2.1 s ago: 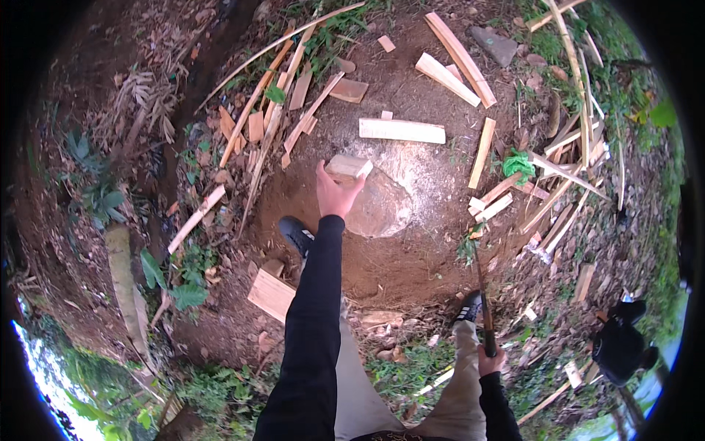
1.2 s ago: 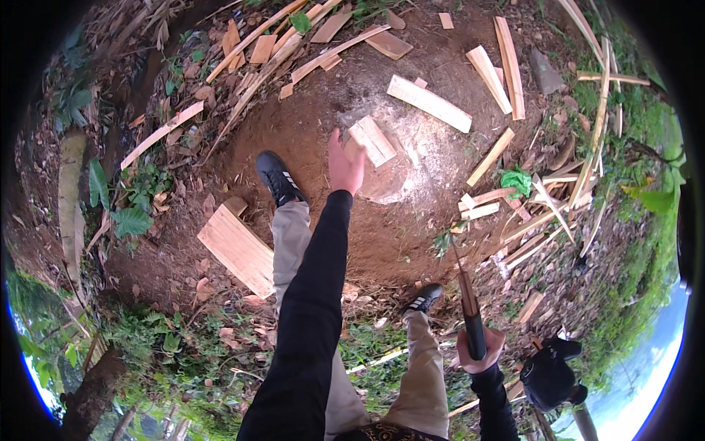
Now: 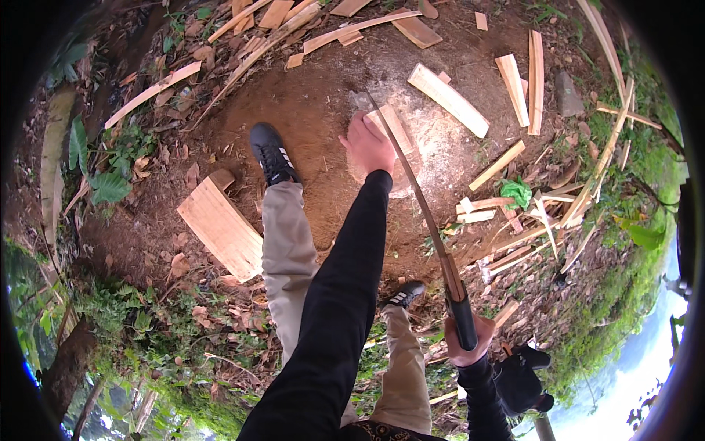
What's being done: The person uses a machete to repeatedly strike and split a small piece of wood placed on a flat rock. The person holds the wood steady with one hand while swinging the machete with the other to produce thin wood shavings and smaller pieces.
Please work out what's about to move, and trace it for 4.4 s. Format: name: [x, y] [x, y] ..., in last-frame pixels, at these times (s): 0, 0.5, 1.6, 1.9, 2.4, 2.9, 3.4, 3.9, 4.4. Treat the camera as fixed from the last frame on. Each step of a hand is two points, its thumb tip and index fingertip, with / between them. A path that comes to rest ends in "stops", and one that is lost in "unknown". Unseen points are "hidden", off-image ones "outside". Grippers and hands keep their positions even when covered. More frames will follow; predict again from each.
long saw blade with black and wood handle: [434, 232] [443, 231] [437, 225] [443, 222] [448, 223] [447, 219] [433, 170] [447, 207] [413, 142]
right hand: [451, 322]/[453, 322] [461, 323]/[464, 323] [452, 314]/[459, 320] [454, 317]/[467, 309] [463, 312]/[476, 310] [455, 299]/[472, 310] [458, 256]/[468, 263] [470, 287]/[477, 294] [439, 235]/[456, 242]

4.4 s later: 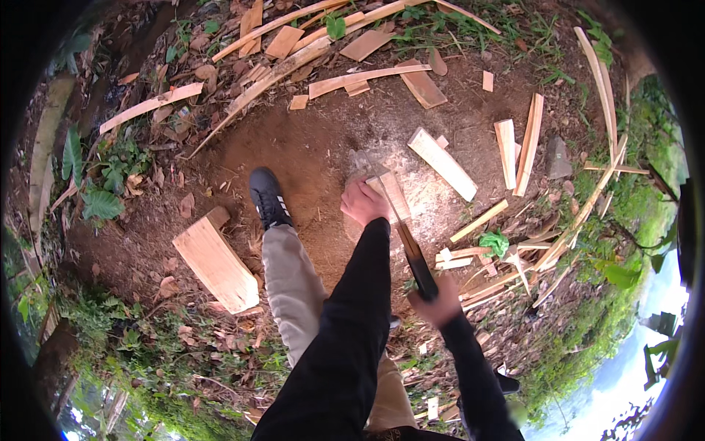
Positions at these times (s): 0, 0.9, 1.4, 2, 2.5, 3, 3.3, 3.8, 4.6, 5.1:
long saw blade with black and wood handle: [401, 224] [404, 248] [403, 248] [390, 218] [415, 279] [415, 267] [428, 289] [415, 243] [400, 235] [400, 227]
left hand: [359, 183]/[360, 179] [351, 180]/[353, 177] [352, 184]/[354, 179] [346, 182]/[355, 184] [348, 185]/[357, 187] [350, 179]/[358, 180] [350, 183]/[358, 183] [351, 179]/[359, 181] [344, 177]/[353, 178] [345, 179]/[352, 182]
right hand: [416, 308]/[429, 314] [420, 318]/[432, 325] [410, 309]/[421, 312] [399, 293]/[412, 300] [422, 344]/[432, 347] [426, 343]/[435, 345] [435, 368]/[444, 376] [437, 344]/[447, 339] [412, 306]/[422, 308] [413, 294]/[420, 299]

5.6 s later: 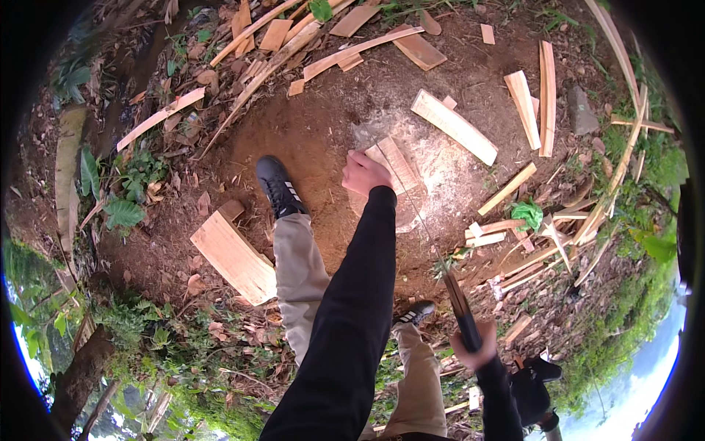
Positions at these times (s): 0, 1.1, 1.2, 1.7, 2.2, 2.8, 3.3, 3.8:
long saw blade with black and wood handle: [442, 262] [404, 184] [430, 227] [440, 244] [402, 170] [448, 263] [429, 219] [435, 246]
left hand: [354, 150]/[363, 154] [365, 151]/[375, 152] [365, 153]/[374, 154] [368, 154]/[376, 156] [371, 152]/[377, 155] [360, 147]/[370, 151] stops
right hand: [453, 324]/[460, 331] [428, 271]/[446, 275] [442, 316]/[460, 320] [457, 337]/[470, 342] [425, 275]/[446, 283] [455, 339]/[462, 342] [451, 300]/[461, 308] [443, 304]/[449, 309]

